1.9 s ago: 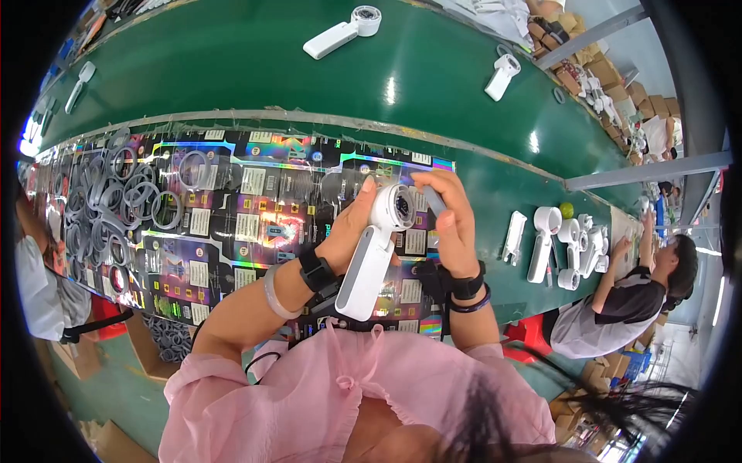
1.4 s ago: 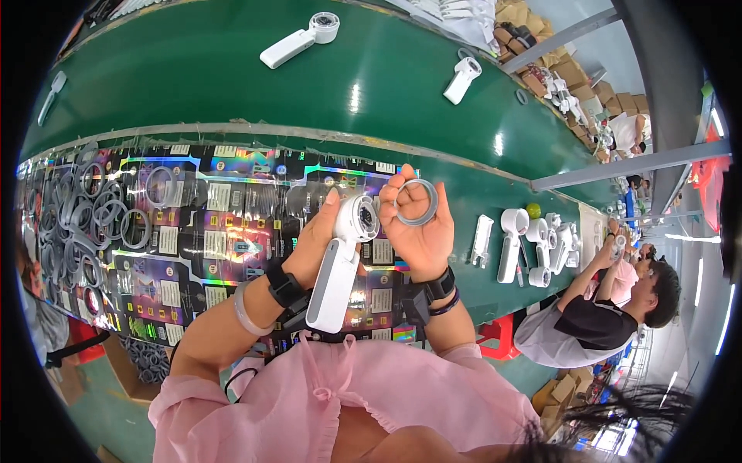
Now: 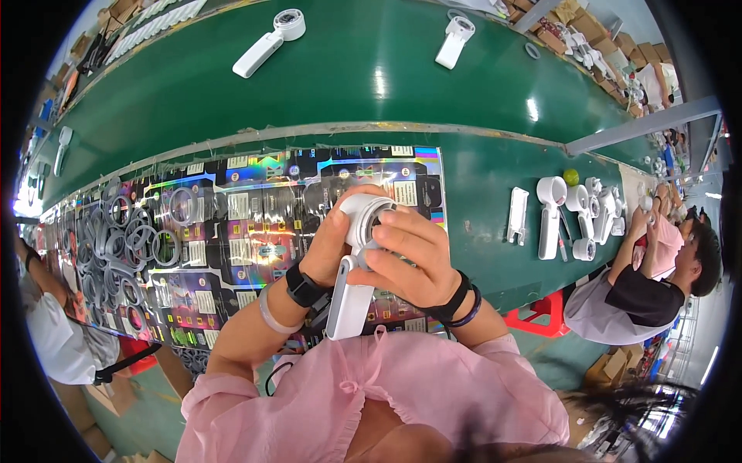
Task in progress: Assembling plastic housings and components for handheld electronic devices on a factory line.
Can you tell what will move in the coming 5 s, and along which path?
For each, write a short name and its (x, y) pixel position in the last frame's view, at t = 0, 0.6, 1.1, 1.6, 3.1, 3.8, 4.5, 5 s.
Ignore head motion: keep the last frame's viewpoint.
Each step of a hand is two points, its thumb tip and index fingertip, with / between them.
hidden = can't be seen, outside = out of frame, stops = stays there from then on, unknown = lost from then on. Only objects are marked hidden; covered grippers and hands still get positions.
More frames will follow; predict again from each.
white handheld fan: (357, 262) (373, 257) (373, 256) (372, 252) (363, 264) (358, 232) (366, 255) (369, 255)
gray plastic ring: (377, 241) (386, 265) (392, 264) (387, 245) (374, 215) (374, 190) (377, 211) (381, 218)
left hand: (334, 210)/(384, 196) (348, 223)/(384, 189) (344, 217)/(381, 185) (338, 202)/(376, 177) (349, 198)/(378, 191) (330, 169)/(375, 182) (335, 182)/(383, 184) (343, 190)/(377, 191)
right hand: (351, 280)/(368, 257) (361, 281)/(385, 267) (368, 268)/(382, 270) (364, 254)/(383, 251) (366, 236)/(364, 186) (405, 145)/(355, 151) (362, 163)/(347, 198) (364, 174)/(350, 199)

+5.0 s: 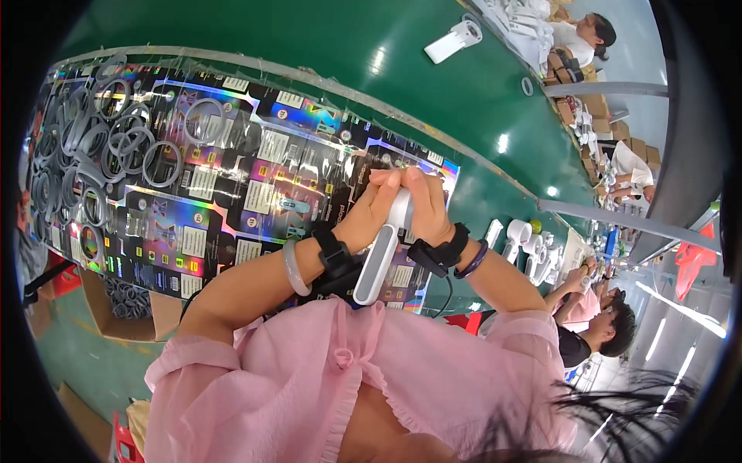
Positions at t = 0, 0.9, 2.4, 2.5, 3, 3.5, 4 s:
white handheld fan: (387, 238) (393, 256) (459, 258) (448, 258) (394, 179) (400, 223) (383, 217)
gray plastic ring: (410, 211) (420, 230) (456, 266) (445, 267) (395, 172) (397, 231) (383, 212)
left hand: (390, 174)/(406, 183) (429, 254)/(415, 230) (458, 225)/(465, 206) (438, 230)/(451, 205) (352, 124)/(403, 129) (382, 203)/(394, 180) (362, 186)/(388, 164)
right hand: (417, 170)/(385, 182) (424, 191)/(411, 201) (509, 259)/(485, 216) (501, 250)/(472, 218) (443, 159)/(423, 148) (443, 210)/(415, 185) (423, 183)/(408, 176)

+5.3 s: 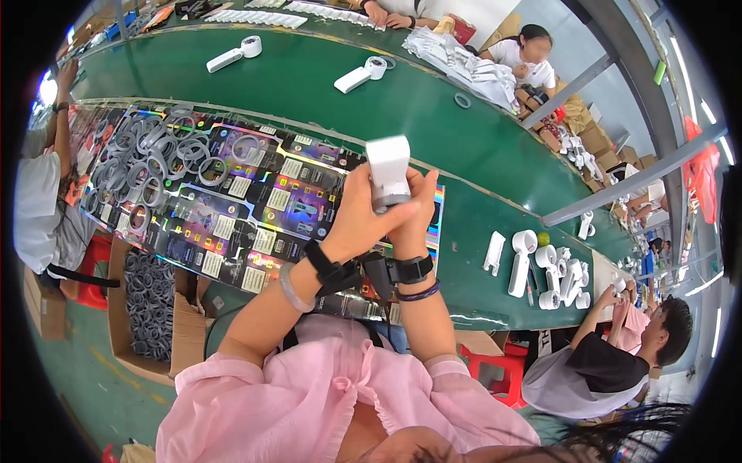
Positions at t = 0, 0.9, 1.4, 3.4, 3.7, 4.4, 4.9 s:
white handheld fan: (390, 174) (368, 154) (402, 202) (350, 207) (348, 207) (354, 214) (360, 217)
gray plastic ring: (392, 203) (372, 193) (381, 241) (415, 189) (412, 190) (391, 185) (412, 196)
left hand: (403, 200)/(386, 167) (364, 165)/(362, 156) (382, 250)/(377, 197) (360, 164)/(377, 170) (352, 166)/(368, 168) (358, 172)/(371, 171) (362, 176)/(378, 179)
right hand: (434, 173)/(397, 172) (402, 164)/(382, 170) (389, 243)/(393, 204) (438, 178)/(401, 180) (438, 178)/(396, 179) (386, 205)/(399, 165) (415, 189)/(401, 182)

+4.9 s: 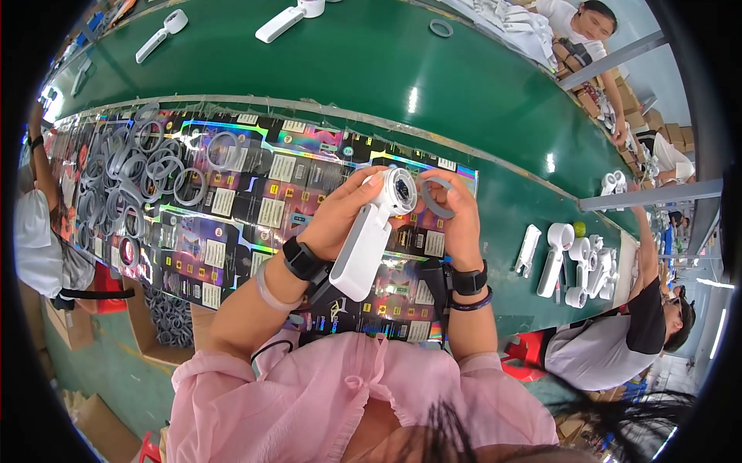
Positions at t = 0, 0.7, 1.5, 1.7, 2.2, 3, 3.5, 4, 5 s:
white handheld fan: (373, 228) (358, 232) (367, 231) (366, 236) (359, 250) (361, 250) (358, 250) (361, 246) (361, 233)
gray plastic ring: (438, 198) (417, 213) (428, 203) (403, 214) (402, 231) (393, 232) (405, 244) (418, 256) (465, 205)
left hand: (373, 177)/(394, 172) (371, 178)/(396, 181) (370, 175)/(393, 177) (374, 181)/(394, 178) (381, 190)/(403, 177) (376, 193)/(405, 184) (373, 199)/(402, 182) (375, 189)/(405, 179) (365, 178)/(394, 171)
right hand: (443, 192)/(425, 177) (396, 223)/(400, 176) (413, 213)/(428, 170) (390, 229)/(398, 185) (393, 240)/(400, 199) (400, 255)/(388, 234) (396, 259)/(391, 244) (402, 261)/(404, 237) (498, 207)/(458, 170)

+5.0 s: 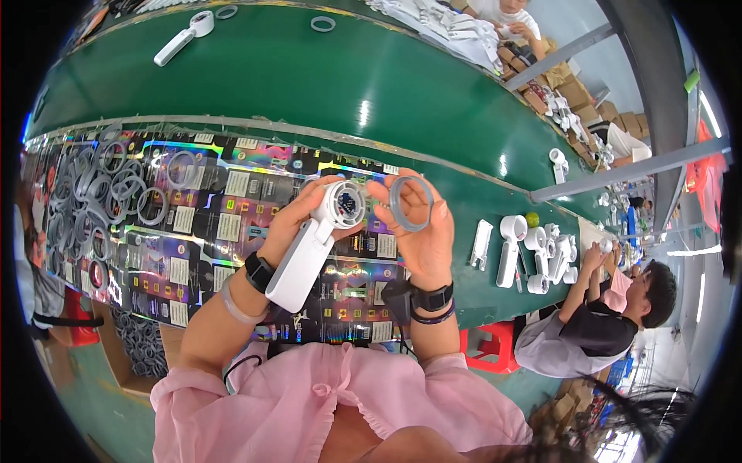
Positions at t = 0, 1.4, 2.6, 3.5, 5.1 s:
white handheld fan: (315, 240) (316, 260) (351, 271) (353, 276) (354, 280)
gray plastic ring: (410, 203) (351, 251) (372, 271) (369, 281) (373, 288)
left hand: (315, 186)/(342, 178) (316, 222)/(358, 188) (342, 238)/(365, 190) (343, 252)/(368, 196) (348, 252)/(374, 199)
right hand: (442, 201)/(402, 171) (360, 266)/(352, 233) (385, 297)/(385, 287) (381, 297)/(381, 295) (374, 295)/(387, 295)

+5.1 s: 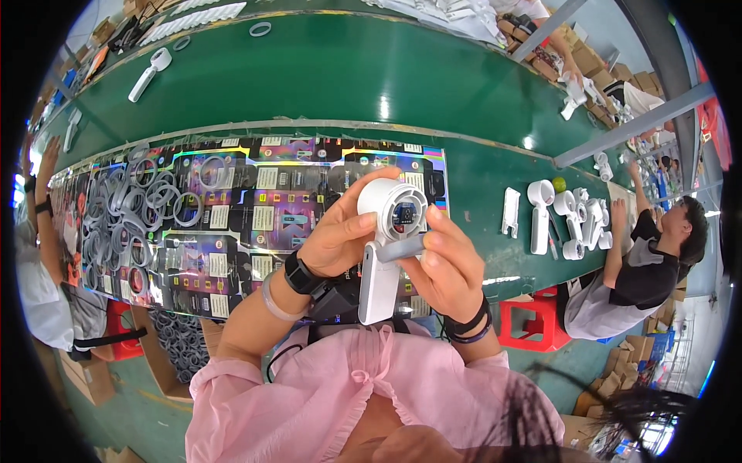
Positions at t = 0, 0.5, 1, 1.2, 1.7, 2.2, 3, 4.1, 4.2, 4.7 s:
white handheld fan: (384, 247) (385, 248) (384, 249) (384, 249) (384, 251) (390, 257) (391, 265) (389, 233) (392, 228) (386, 182)
gray plastic ring: (401, 249) (403, 240) (408, 231) (408, 229) (410, 236) (415, 218) (411, 234) (383, 188) (384, 185) (384, 202)
left hand: (374, 217)/(394, 170) (374, 216)/(397, 172) (372, 219)/(396, 174) (370, 222)/(394, 175) (377, 238)/(402, 181) (397, 232)/(402, 198) (416, 253)/(388, 223) (378, 184)/(401, 203) (387, 193)/(394, 191) (392, 213)/(365, 155)
right hand: (404, 258)/(414, 252) (402, 248)/(420, 237) (398, 248)/(427, 228) (394, 251)/(431, 223) (394, 265)/(427, 210) (406, 252)/(421, 193) (413, 193)/(398, 211) (401, 168)/(380, 183) (400, 168)/(378, 180) (394, 217)/(373, 156)

